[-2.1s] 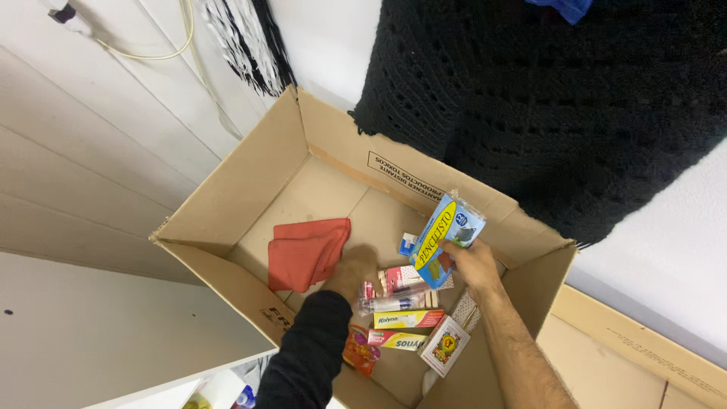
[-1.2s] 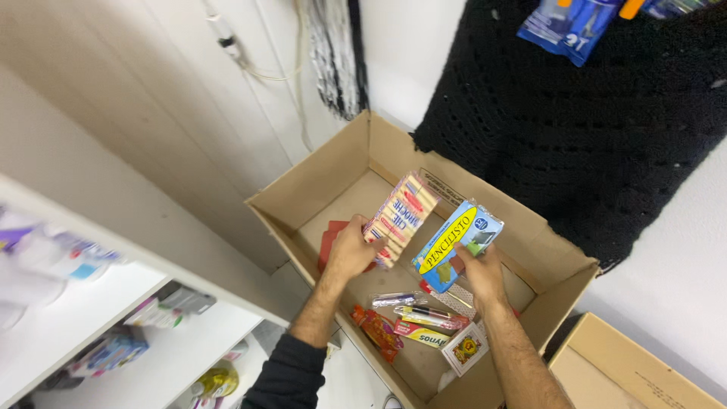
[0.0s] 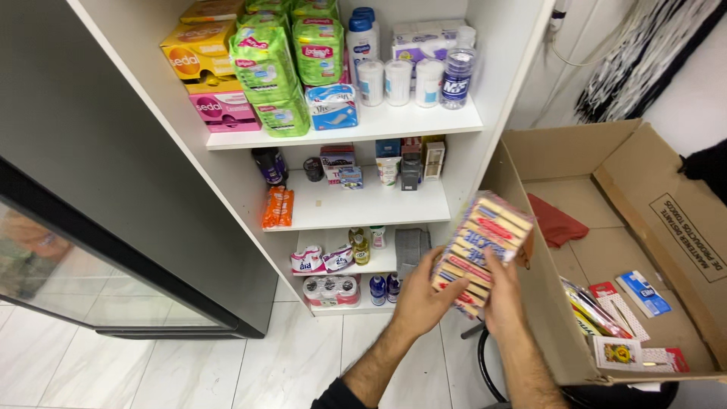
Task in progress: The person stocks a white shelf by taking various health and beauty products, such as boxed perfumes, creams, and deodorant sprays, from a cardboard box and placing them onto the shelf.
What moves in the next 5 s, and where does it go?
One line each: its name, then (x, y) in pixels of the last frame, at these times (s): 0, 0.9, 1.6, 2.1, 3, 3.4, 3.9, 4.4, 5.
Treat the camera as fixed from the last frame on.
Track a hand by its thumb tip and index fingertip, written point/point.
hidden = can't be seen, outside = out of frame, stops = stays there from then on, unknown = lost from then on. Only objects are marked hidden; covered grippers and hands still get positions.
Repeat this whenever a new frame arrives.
blue Pencilisto pack: hidden (371, 234) (365, 204) (363, 192) (361, 177) (360, 178) (358, 177) stops
pack of wooden clothespins: (482, 252) (378, 229) (369, 202) (366, 191) (366, 182) stops
left hand: (471, 285)/(452, 250) (387, 261)/(366, 232) (377, 225)/(359, 205) (373, 215)/(357, 194) (338, 186)/(334, 177) (337, 188)/(334, 178) (357, 201)/(349, 183) (356, 199)/(355, 185) (364, 229)/(358, 213)
right hand: (493, 245)/(493, 240) (376, 231)/(369, 234) (368, 203)/(367, 199) (356, 190)/(362, 188) (351, 199)/(366, 183) (356, 200)/(369, 186) (351, 199)/(365, 180) (350, 201)/(364, 184) (377, 230)/(390, 209)

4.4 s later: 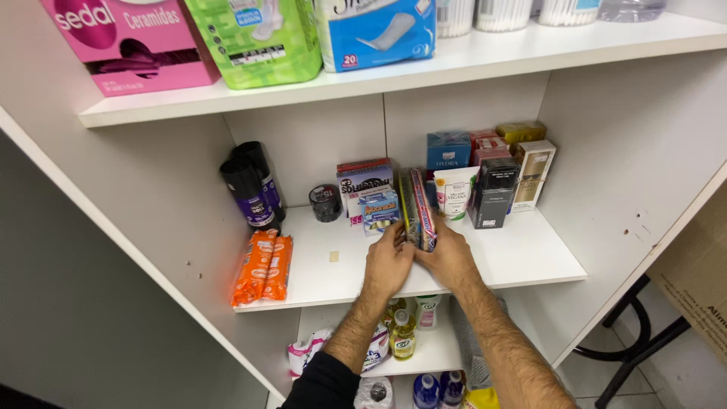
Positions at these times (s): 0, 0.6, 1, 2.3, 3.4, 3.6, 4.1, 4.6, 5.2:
left hand: (410, 244)/(403, 221) (437, 300)/(419, 268) (615, 385)/(554, 325) outside outside outside outside outside outside
right hand: (399, 248)/(418, 217) (465, 302)/(485, 257) (634, 393)/(630, 328) outside outside outside outside outside outside

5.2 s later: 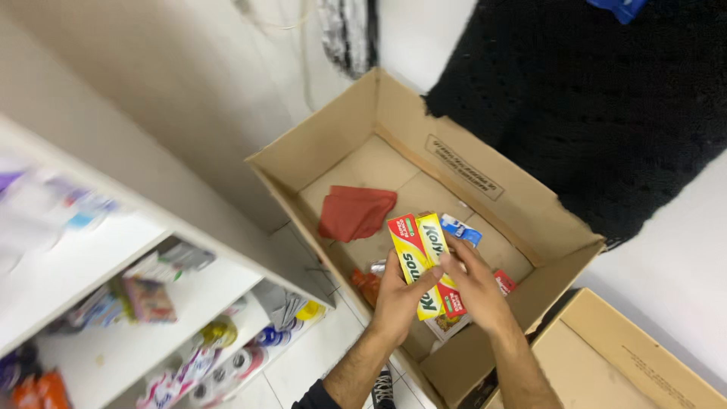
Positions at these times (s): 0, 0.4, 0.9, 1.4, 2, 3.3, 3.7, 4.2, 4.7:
yellow Kolynos toothpaste box: (413, 267) (339, 364) outside outside outside (46, 395) (42, 396) (36, 398) (30, 400)
yellow Kolynos toothpaste box: (441, 264) (363, 354) outside outside outside (22, 391) (11, 377) (5, 384) (2, 383)
left hand: (440, 271)/(424, 247) (363, 361)/(343, 335) outside outside outside (86, 390)/(40, 392) (48, 387)/(17, 379) (36, 399)/outside outside/(9, 406)
right hand: (443, 250)/(439, 230) (363, 399)/(364, 323) outside outside outside/(102, 388) (32, 408)/(28, 376) (37, 393)/(23, 368) (38, 390)/(20, 369) (63, 388)/(15, 385)

